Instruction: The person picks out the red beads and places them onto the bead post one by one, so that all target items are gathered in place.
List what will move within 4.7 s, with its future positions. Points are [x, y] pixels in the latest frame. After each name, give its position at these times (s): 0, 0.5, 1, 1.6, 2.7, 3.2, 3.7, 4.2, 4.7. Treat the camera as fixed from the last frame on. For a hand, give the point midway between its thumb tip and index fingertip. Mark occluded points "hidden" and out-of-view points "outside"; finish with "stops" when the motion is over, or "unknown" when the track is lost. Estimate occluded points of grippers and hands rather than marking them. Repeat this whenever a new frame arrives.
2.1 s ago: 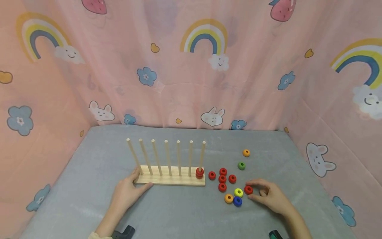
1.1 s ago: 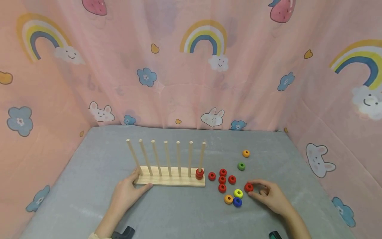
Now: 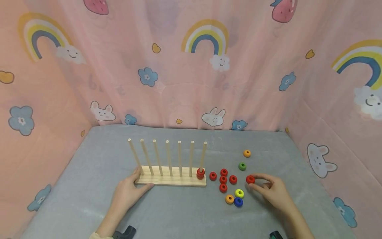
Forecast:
red wooden bead: [251, 179] [247, 168] [239, 160] [229, 152] [219, 142] [216, 141] [211, 142] [208, 142] [206, 142]
right hand: [253, 178] [250, 168] [242, 161] [232, 153] [224, 142] [221, 142] [216, 143] [213, 143] [211, 143]

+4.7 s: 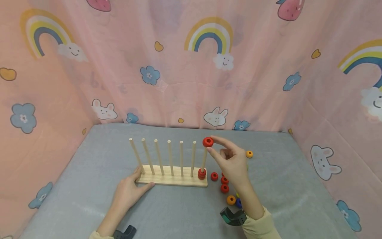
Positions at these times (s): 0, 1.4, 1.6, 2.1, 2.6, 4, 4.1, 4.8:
red wooden bead: [208, 142] [207, 144] [207, 144] [207, 144] [207, 144] [202, 169] stops
right hand: [214, 143] [213, 145] [213, 145] [213, 145] [213, 145] [225, 141] [229, 142] [243, 167]

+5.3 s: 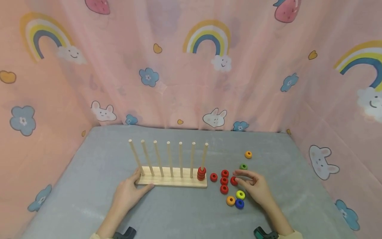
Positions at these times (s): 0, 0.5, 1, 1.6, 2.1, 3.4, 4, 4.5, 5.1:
red wooden bead: [234, 181] [234, 181] [234, 181] [234, 180] [234, 179] [232, 176] [232, 169] [231, 168] [229, 164]
right hand: [239, 175] [237, 180] [238, 180] [238, 180] [238, 179] [236, 176] [235, 169] [234, 168] [234, 164]

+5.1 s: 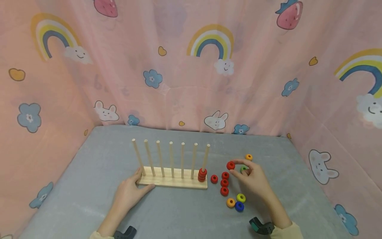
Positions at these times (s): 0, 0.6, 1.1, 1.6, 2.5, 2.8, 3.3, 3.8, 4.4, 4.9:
red wooden bead: [230, 165] [229, 161] [226, 157] [224, 154] [217, 147] [215, 142] [217, 141] [213, 142] [208, 144] [208, 146]
right hand: [234, 166] [233, 162] [230, 158] [228, 155] [222, 149] [220, 144] [221, 143] [217, 144] [213, 145] [212, 146]

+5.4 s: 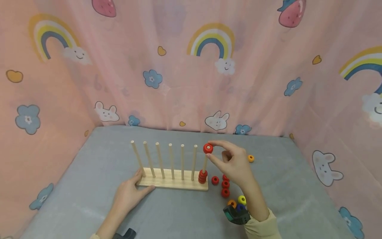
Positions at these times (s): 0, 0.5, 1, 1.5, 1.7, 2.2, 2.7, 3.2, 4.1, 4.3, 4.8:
red wooden bead: [208, 148] [208, 149] [208, 148] [208, 148] [207, 151] [204, 170] stops
right hand: [212, 150] [212, 150] [213, 150] [212, 150] [212, 150] [211, 150] [227, 144] [238, 159] [236, 170] [235, 170] [233, 173]

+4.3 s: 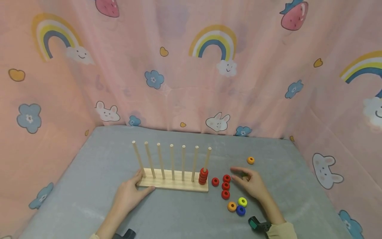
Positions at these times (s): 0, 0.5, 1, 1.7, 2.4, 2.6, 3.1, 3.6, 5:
red wooden bead: [227, 179] [227, 179] [227, 179] [226, 178] [227, 176] [227, 176] [228, 176] [227, 175] [228, 170]

